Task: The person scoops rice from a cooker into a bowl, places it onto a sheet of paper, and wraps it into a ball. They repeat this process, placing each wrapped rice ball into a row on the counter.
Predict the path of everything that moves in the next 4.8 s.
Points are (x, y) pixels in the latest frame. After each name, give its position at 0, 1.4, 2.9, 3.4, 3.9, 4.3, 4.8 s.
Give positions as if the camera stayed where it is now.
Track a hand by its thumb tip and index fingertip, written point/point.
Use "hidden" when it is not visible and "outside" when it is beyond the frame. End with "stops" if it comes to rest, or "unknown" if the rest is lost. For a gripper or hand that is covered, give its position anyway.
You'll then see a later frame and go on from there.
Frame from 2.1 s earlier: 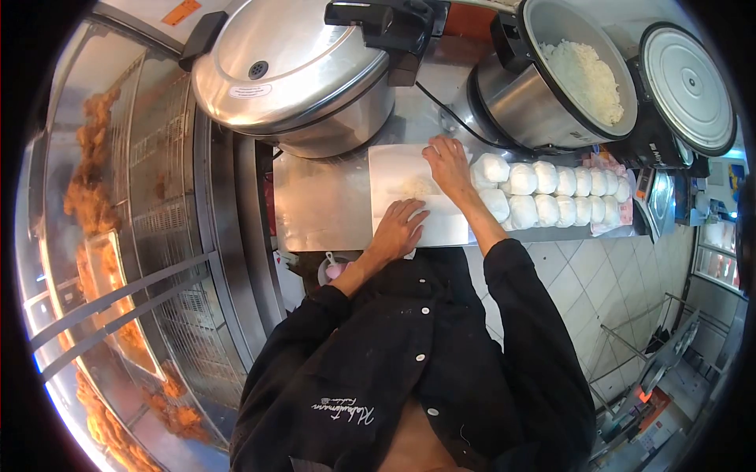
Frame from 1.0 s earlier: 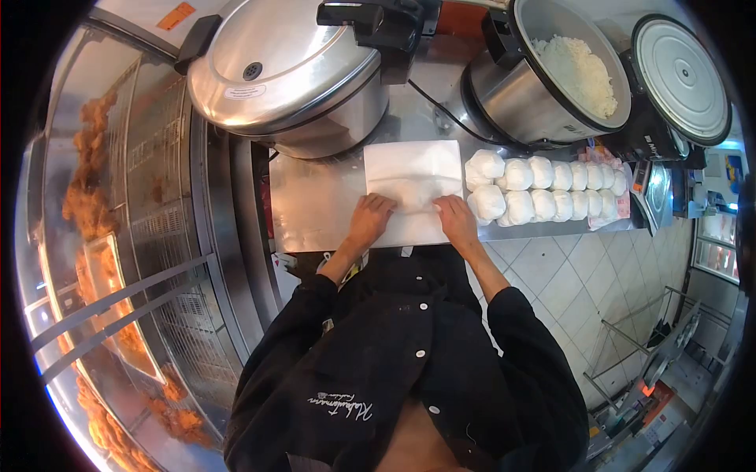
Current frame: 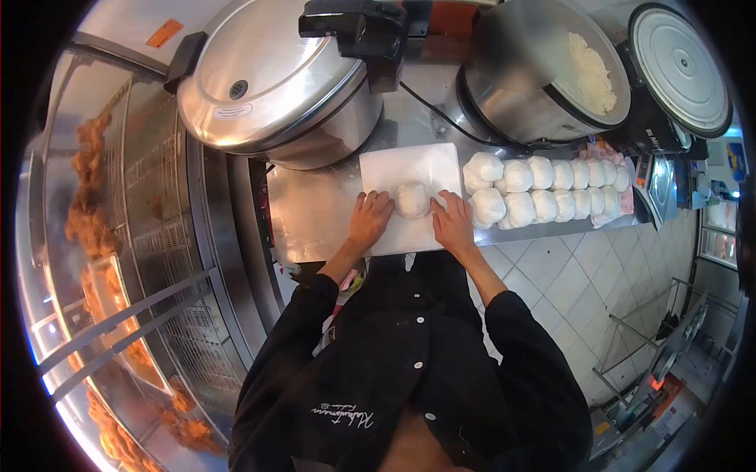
blue plastic rice scoop: hidden (518, 62) (518, 62) (518, 62) (522, 62) (593, 43) (598, 65)
paper-wrapped rice ball: (411, 199) (455, 202) (617, 202) stops
left hand: (390, 209)/(390, 200) (438, 229)/(434, 169) (460, 184)/(449, 175) (421, 187)/(417, 176) (443, 155)/(443, 143) (514, 121)/(502, 87) (556, 129)/(520, 73)
right hand: (434, 207)/(435, 201) (438, 234)/(511, 196) (625, 193)/(622, 198) (671, 125)/(667, 118) (531, 75)/(532, 72) (607, 51)/(606, 48) (618, 79)/(619, 78)

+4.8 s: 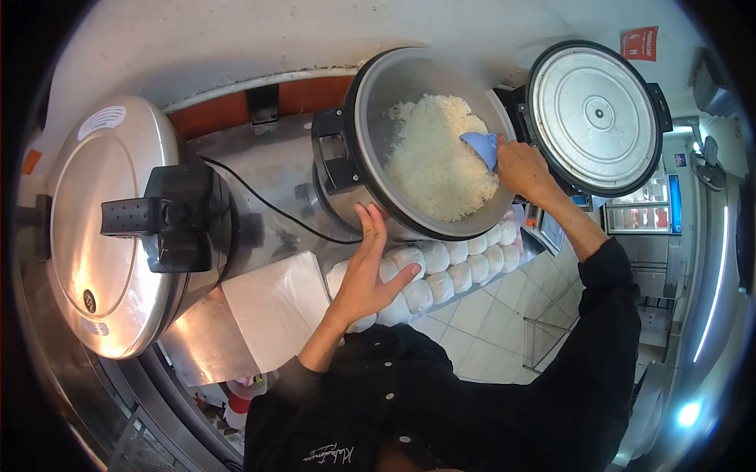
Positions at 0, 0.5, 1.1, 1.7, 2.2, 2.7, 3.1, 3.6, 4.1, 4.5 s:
blue plastic rice scoop: (481, 146) (462, 154) (420, 199) (400, 182) (417, 159) (339, 279) (283, 310) (289, 308) (371, 249) (387, 146)
rice ball with white paper wrapper: hidden hidden hidden (401, 188) (420, 163) (331, 297) (278, 320) stops
right hand: (506, 158)/(507, 153) (493, 162)/(486, 153) (453, 201)/(440, 184) (440, 186)/(431, 181) (460, 174)/(441, 173) (369, 310)/(352, 289) (308, 337)/(289, 324) (314, 336)/(292, 324) (358, 323)/(377, 308) (459, 223)/(486, 198)

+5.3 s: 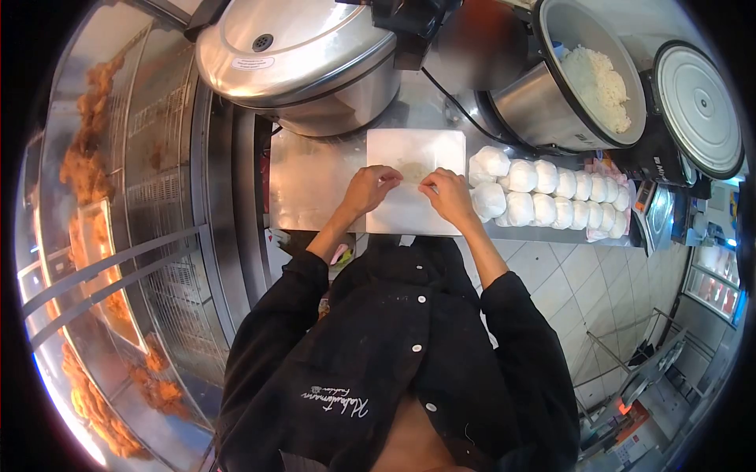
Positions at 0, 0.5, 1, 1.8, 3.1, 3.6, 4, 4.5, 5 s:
left hand: (397, 181)/(397, 174) (393, 173)/(396, 159) (417, 206)/(418, 180) (408, 198)/(411, 180) (403, 188)/(409, 182) (388, 185)/(388, 178) (391, 175)/(395, 156) (389, 187)/(392, 178) (393, 203)/(394, 183)
right hand: (421, 187)/(425, 186) (420, 174)/(426, 172) (423, 148)/(426, 132) (430, 169)/(424, 159) (430, 199)/(429, 191) (442, 194)/(440, 185) (444, 174)/(445, 162) (436, 192)/(438, 187) (424, 172)/(428, 165)

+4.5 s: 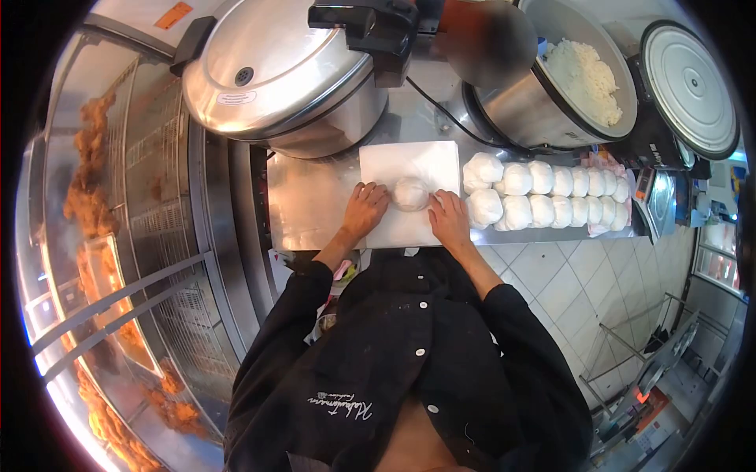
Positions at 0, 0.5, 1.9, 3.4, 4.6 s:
rice ball with white paper wrapper: (410, 194) (404, 187) (505, 222) (496, 182) (496, 180)
left hand: (385, 202)/(387, 193) (391, 218)/(390, 198) (476, 192)/(473, 189) (486, 205)/(495, 158) (492, 202)/(488, 155)
right hand: (431, 203)/(433, 198) (418, 185)/(421, 177) (520, 205)/(515, 204) (507, 165)/(512, 168) (492, 187)/(504, 166)

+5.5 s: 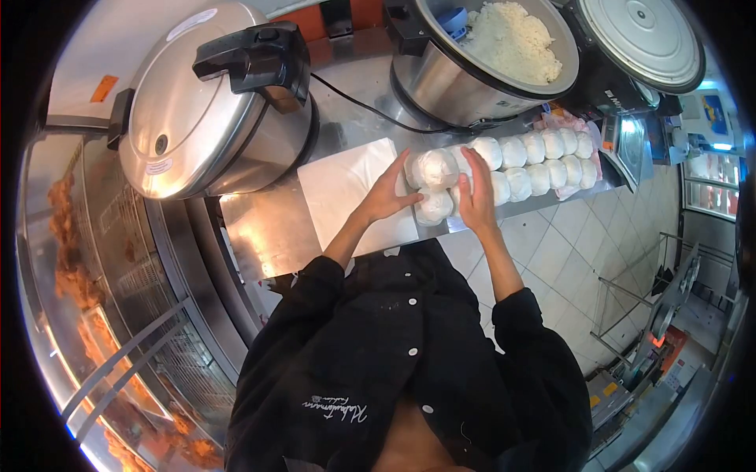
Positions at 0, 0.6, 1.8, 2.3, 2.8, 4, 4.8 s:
blue plastic rice scoop: (452, 21) (450, 25) (526, 20) (535, 15) (515, 43) (483, 57) (456, 49)
molded portion of rice: hidden hidden hidden hidden hidden (479, 62) (479, 47)
left hand: (421, 196)/(408, 147) (312, 226)/(310, 216) (446, 99)/(438, 61) (463, 103)/(432, 51) (471, 107)/(434, 53) (470, 108)/(435, 56) unknown
right hand: (463, 172)/(466, 147) (464, 30)/(451, 27) (549, 21)/(554, 18) (557, 22)/(558, 22) (544, 44)/(544, 44) (515, 46)/(507, 45) (489, 43)/(495, 52)

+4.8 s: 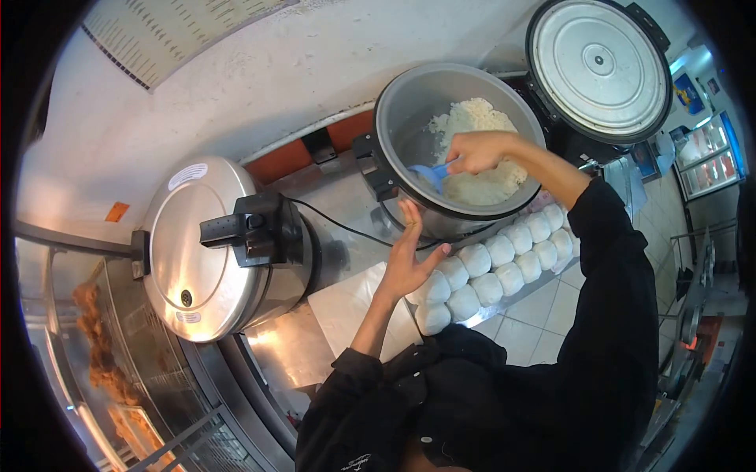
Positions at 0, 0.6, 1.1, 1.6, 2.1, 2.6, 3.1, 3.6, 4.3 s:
blue plastic rice scoop: (428, 177) (449, 163) (371, 301) (360, 326) (359, 332) (360, 328) (362, 328) (438, 222) hidden
molded portion of rice: (447, 175) (445, 163) (370, 299) hidden hidden hidden hidden (364, 325) (364, 325)
right hand: (455, 169)/(463, 174) (493, 165)/(481, 168) (410, 314)/(400, 293) (391, 347)/(377, 330) (357, 342)/(346, 316) (360, 341)/(353, 312) (371, 341)/(360, 319) (432, 251)/(464, 214) (379, 342)/(378, 336)

